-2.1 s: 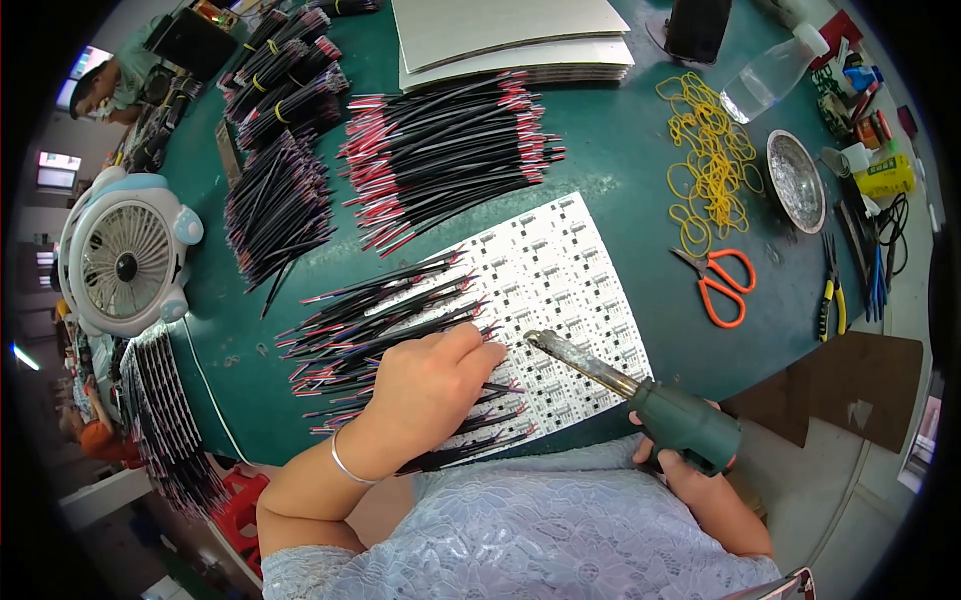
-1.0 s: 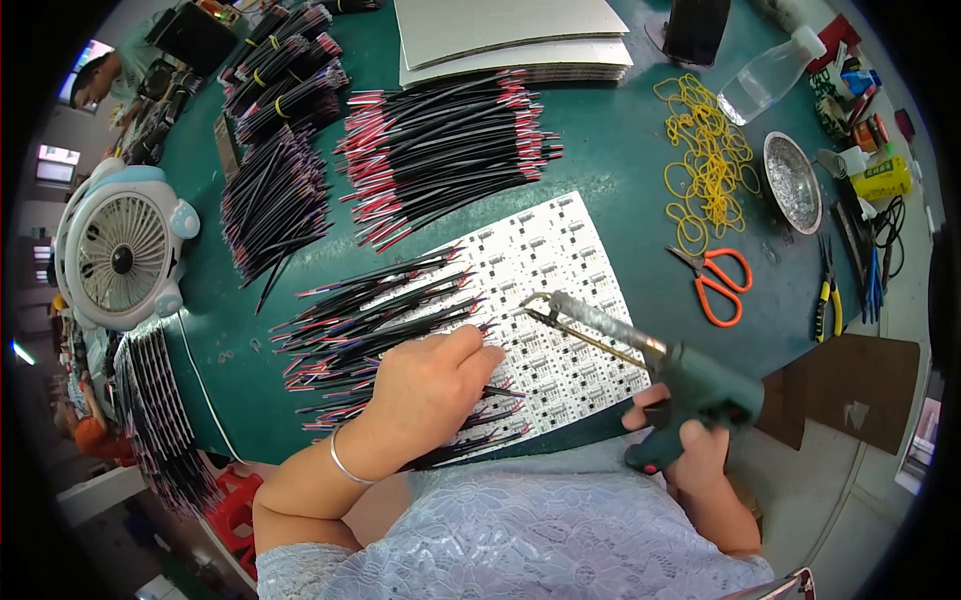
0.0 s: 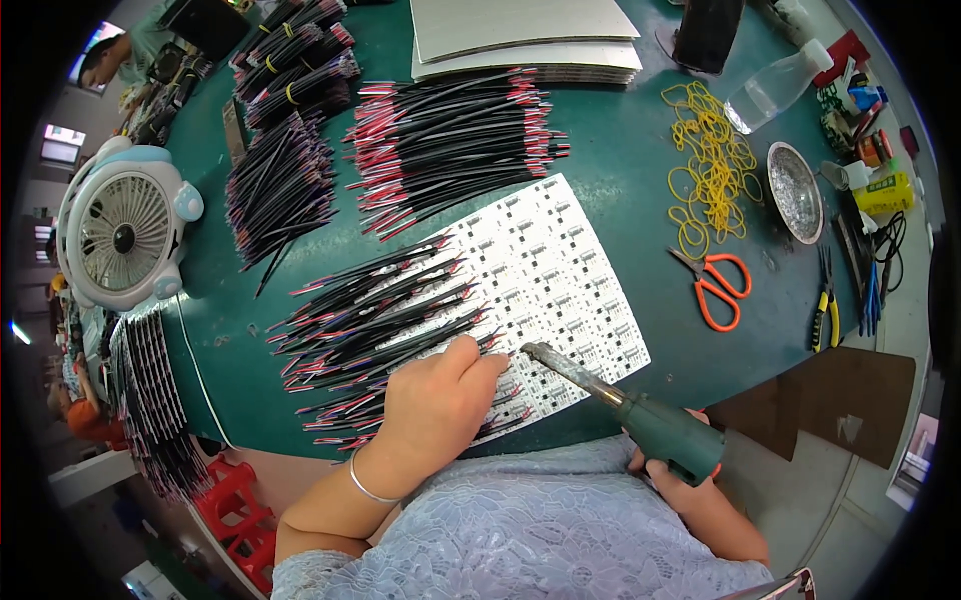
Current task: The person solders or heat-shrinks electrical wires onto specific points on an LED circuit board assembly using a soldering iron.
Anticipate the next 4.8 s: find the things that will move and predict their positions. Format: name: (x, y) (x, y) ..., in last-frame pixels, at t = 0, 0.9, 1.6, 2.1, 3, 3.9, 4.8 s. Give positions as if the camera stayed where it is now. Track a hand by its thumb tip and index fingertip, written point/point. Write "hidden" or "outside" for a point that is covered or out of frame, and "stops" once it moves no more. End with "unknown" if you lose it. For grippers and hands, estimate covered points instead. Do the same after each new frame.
green soldering gun: (656, 427) (660, 432) (653, 433) (673, 298) (675, 303) (675, 310) (657, 452)
black wire with purple and red ends: (275, 261) (275, 261) (275, 261) (275, 261) (274, 203) (450, 414) (448, 409)
left hand: (487, 376)/(499, 366) (490, 376)/(500, 366) (488, 381)/(499, 371) (424, 343)/(431, 324) (286, 202)/(283, 185) (472, 406)/(500, 384) (486, 407)/(513, 390)
right hand: (634, 465)/(637, 423) (635, 462)/(634, 438) (632, 469)/(634, 439) (684, 331)/(647, 303) (680, 340)/(645, 309) (690, 355)/(643, 314) (627, 478)/(631, 462)

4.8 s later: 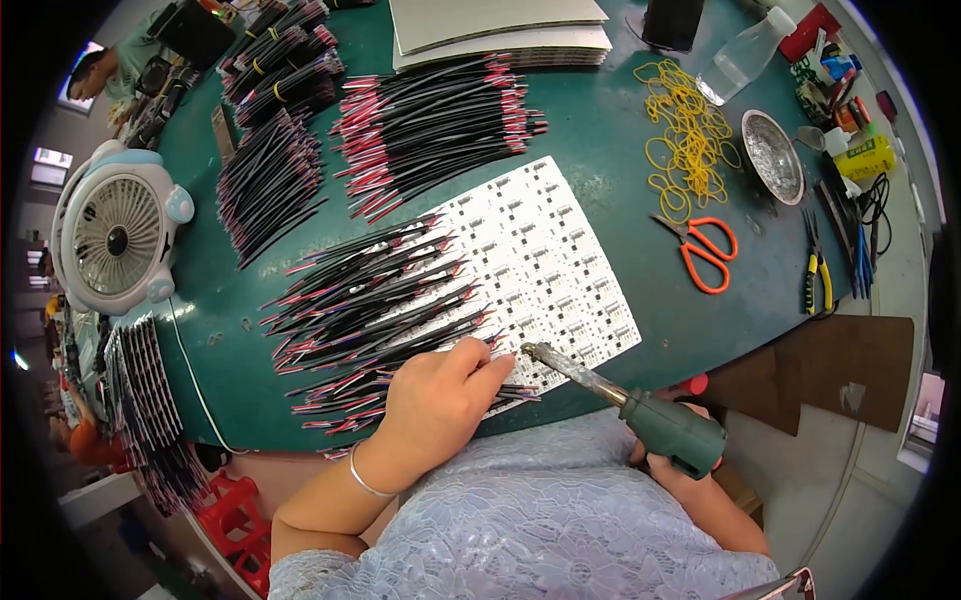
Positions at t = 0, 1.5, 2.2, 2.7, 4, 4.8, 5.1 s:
green soldering gun: (659, 423) (645, 433) (642, 432) (721, 406) (675, 457) (652, 448) (671, 449)
black wire with purple and red ends: (443, 390) (446, 385) (446, 386) (435, 390) (460, 409) (460, 418) (462, 421)
left hand: (481, 385)/(507, 365) (484, 382)/(510, 365) (483, 384)/(508, 366) (485, 400)/(497, 362) (497, 406)/(509, 386) (491, 415)/(515, 391) (498, 411)/(517, 388)
right hand: (632, 453)/(634, 435) (625, 461)/(627, 441) (625, 455)/(626, 441) (707, 446)/(686, 384) (646, 469)/(641, 456) (634, 472)/(635, 459) (636, 480)/(644, 452)

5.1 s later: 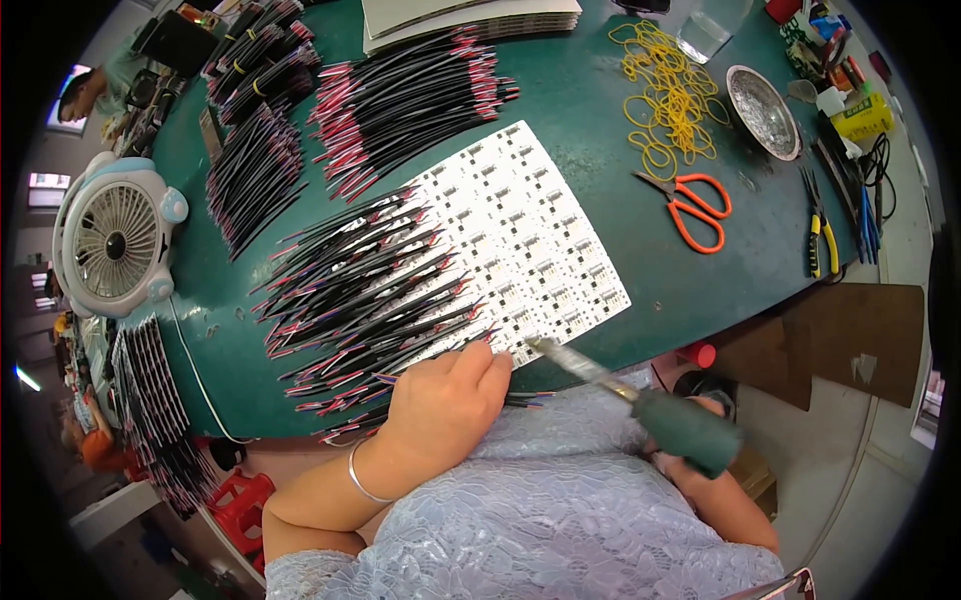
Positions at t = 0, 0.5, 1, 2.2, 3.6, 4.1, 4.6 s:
green soldering gun: (671, 423) (754, 313) (746, 277) (738, 246) (659, 196) (624, 230) (624, 235)
bunch of black wires with red and white ends: hidden hidden (387, 75) (233, 224) (380, 240) stops
black wire with purple and red ends: (451, 397) (264, 231) hidden hidden (270, 222) stops
left hand: (485, 386)/(502, 361) (285, 212)/(292, 178) (410, 110)/(419, 72) (207, 197)/(203, 181) (427, 227)/(444, 198) stops
right hand: (636, 456)/(643, 427) (750, 358)/(721, 315) (740, 315)/(713, 276) (741, 292)/(708, 263) (649, 235)/(628, 201) (611, 267)/(593, 240) (609, 272)/(605, 237)

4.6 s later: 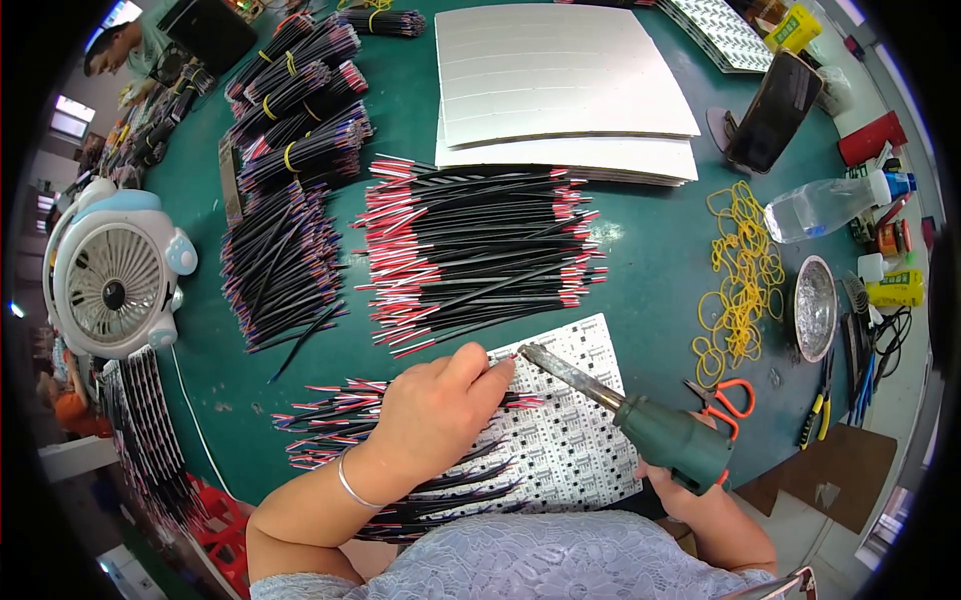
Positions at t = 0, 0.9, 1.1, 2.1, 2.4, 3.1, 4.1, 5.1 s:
green soldering gun: (658, 432) (658, 437) (678, 433) (704, 428) (712, 423) (672, 462) (655, 463) (666, 475)
bunch of black wires with red and white ends: (435, 399) (432, 396) (433, 396) (424, 402) (439, 446) (446, 419) stops
left hand: (479, 392)/(505, 370) (484, 392)/(504, 367) (482, 391)/(502, 367) (477, 397)/(503, 374) (482, 448)/(492, 415) (499, 413)/(513, 389) stops
right hand: (636, 467)/(640, 425) (637, 472)/(642, 431) (656, 474)/(647, 424) (686, 478)/(673, 416) (694, 472)/(679, 411) (645, 484)/(636, 469) (627, 494)/(627, 472) (632, 500)/(647, 459)

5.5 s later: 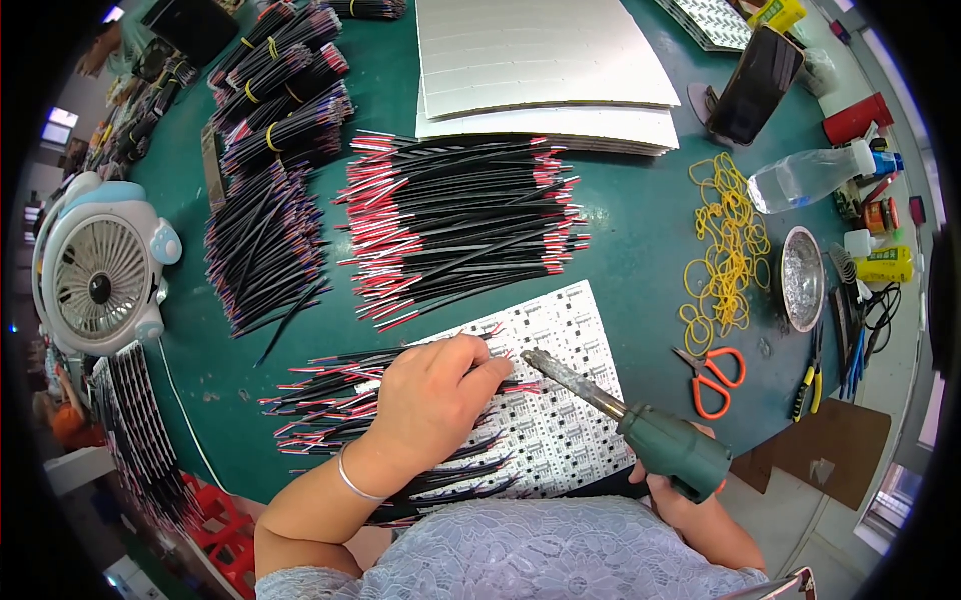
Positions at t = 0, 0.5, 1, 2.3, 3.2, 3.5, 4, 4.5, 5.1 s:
green soldering gun: (661, 442) (654, 444) (658, 437) (683, 449) (662, 464) (650, 464) (645, 460) (658, 466) (651, 467)
bunch of black wires with red and white ends: (434, 394) (432, 397) (432, 398) (430, 415) (439, 422) stops
left hand: (485, 384)/(501, 369) (488, 386)/(503, 370) (484, 390)/(504, 368) (477, 410)/(486, 397) (493, 411)/(505, 387) stops
right hand: (631, 470)/(626, 447) (626, 474)/(644, 429) (632, 467)/(626, 439) (649, 497)/(645, 440) (629, 493)/(625, 468) stops

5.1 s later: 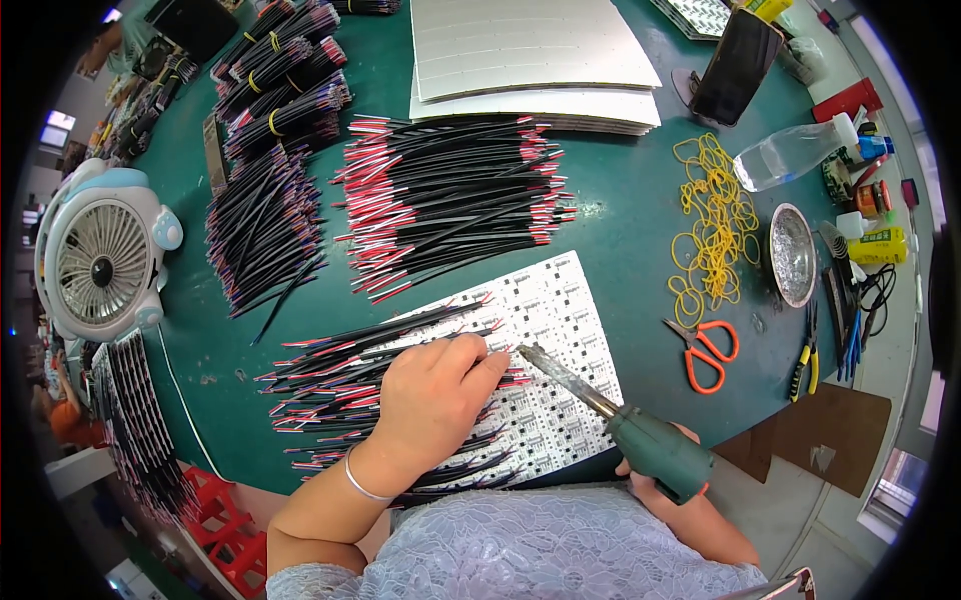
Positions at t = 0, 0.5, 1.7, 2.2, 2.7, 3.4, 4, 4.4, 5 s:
green soldering gun: (647, 442) (649, 441) (672, 450) (663, 453) (654, 456) (644, 451) (650, 457) stops
bunch of black wires with red and white ends: (431, 390) (429, 388) (435, 421) (437, 429) (442, 426) (441, 422) stops
left hand: (486, 378)/(500, 362) (483, 379)/(498, 361) (474, 410)/(492, 392) (484, 409)/(505, 384) (495, 412)/(510, 383) (491, 402)/(510, 382) (490, 400)/(512, 384) stops
right hand: (623, 462)/(621, 442) (628, 464)/(622, 438) (639, 478)/(634, 453) (632, 480)/(627, 452) stops

